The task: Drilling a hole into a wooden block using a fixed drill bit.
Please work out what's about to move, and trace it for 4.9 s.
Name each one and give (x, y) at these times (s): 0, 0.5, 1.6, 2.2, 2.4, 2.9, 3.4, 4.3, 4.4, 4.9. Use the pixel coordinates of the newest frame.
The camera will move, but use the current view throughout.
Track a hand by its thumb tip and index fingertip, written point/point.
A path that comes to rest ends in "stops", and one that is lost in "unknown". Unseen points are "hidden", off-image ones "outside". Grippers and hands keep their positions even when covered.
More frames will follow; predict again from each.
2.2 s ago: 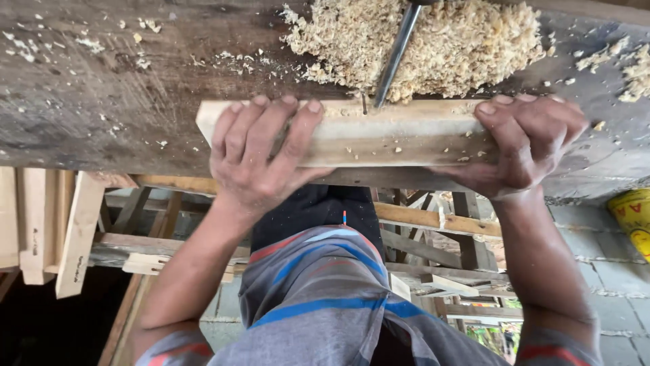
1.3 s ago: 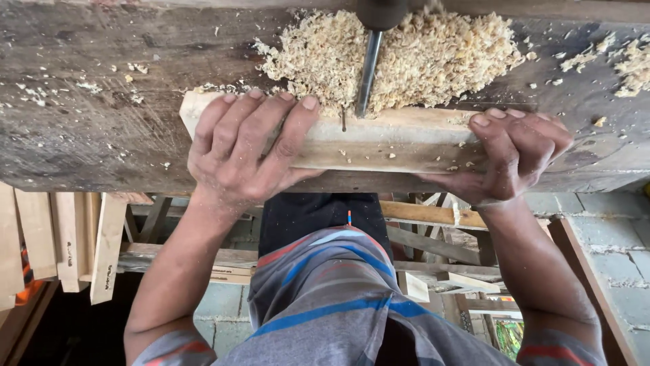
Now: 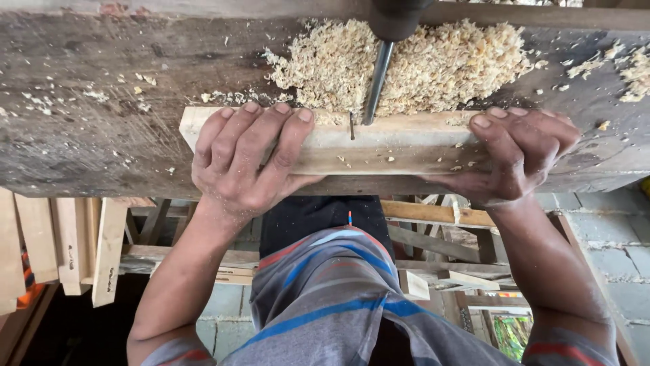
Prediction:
pale rectangular wooden block: (372, 143) (392, 143) (387, 148) (390, 143) (388, 140) (387, 143) (391, 139) (393, 145) (391, 143) (388, 137)
left hand: (329, 179)/(305, 113) (340, 180)/(307, 130) (342, 173)/(306, 121) (339, 169)/(282, 106) (342, 168)/(282, 101) (329, 174)/(278, 120) (337, 172)/(288, 115) (337, 172)/(283, 119) (329, 177)/(279, 120) (333, 165)/(278, 107)
right hand: (423, 175)/(481, 120) (430, 176)/(486, 120) (433, 169)/(491, 117) (436, 176)/(496, 118) (440, 175)/(494, 119) (431, 178)/(484, 121) (439, 179)/(495, 123) (435, 172)/(495, 117) (433, 171)/(494, 115) (440, 172)/(492, 111)

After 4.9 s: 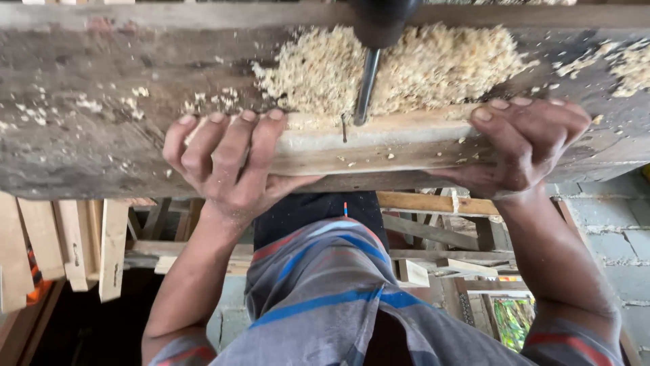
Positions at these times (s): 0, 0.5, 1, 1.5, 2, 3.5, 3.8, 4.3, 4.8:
pale rectangular wooden block: (380, 143) (402, 143) (419, 146) (436, 144) (350, 172) (346, 160) (341, 159) (336, 154) (344, 156)
left hand: (329, 172)/(274, 119) (351, 174)/(296, 115) (361, 175)/(308, 129) (372, 175)/(322, 134) (382, 217)/(365, 186) (309, 191)/(290, 145) (295, 168)/(288, 141) (301, 169)/(286, 131) (311, 180)/(288, 131)
right hand: (432, 174)/(480, 116) (443, 172)/(499, 122) (453, 175)/(516, 122) (463, 175)/(528, 128) (398, 198)/(432, 170) (394, 187)/(444, 141) (390, 187)/(443, 139) (395, 180)/(447, 131) (398, 184)/(455, 130)

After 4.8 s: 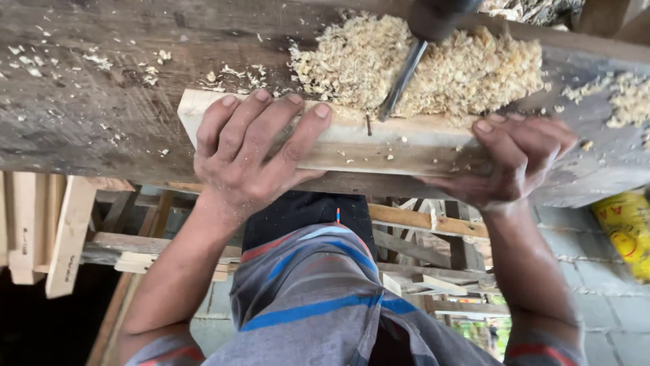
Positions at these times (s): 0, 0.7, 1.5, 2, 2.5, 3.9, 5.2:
pale rectangular wooden block: (371, 142) (388, 150) (389, 156) (388, 146) (394, 145) (383, 139) (473, 172)
left hand: (339, 163)/(321, 108) (344, 178)/(327, 126) (348, 175)/(322, 128) (350, 174)/(325, 119) (352, 173)/(328, 114) (335, 164)/(299, 103) (423, 194)/(405, 175)
right hand: (416, 179)/(481, 127) (419, 184)/(473, 138) (423, 179)/(475, 134) (428, 178)/(482, 128) (433, 175)/(490, 129) (428, 180)/(482, 128) (510, 199)/(562, 141)

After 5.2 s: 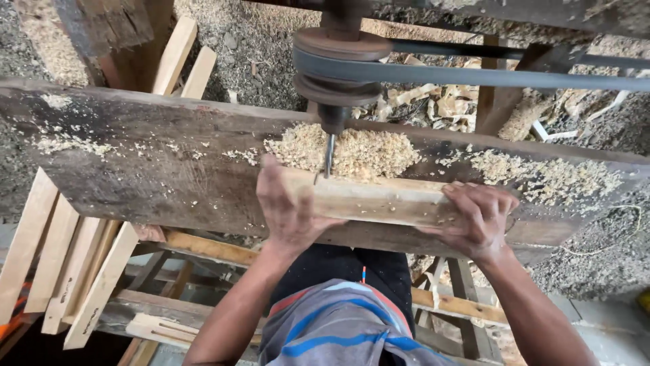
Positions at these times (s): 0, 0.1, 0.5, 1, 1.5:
pale rectangular wooden block: (386, 201) (390, 198) (375, 209) (365, 191) (360, 192)
left hand: (359, 217)/(312, 184) (361, 220)/(311, 191) (344, 223)/(286, 202) (333, 210)/(276, 174) (325, 206)/(273, 163)
right hand: (431, 228)/(451, 186) (434, 234)/(451, 186) (413, 232)/(441, 188) (394, 218)/(432, 178) (386, 220)/(419, 178)

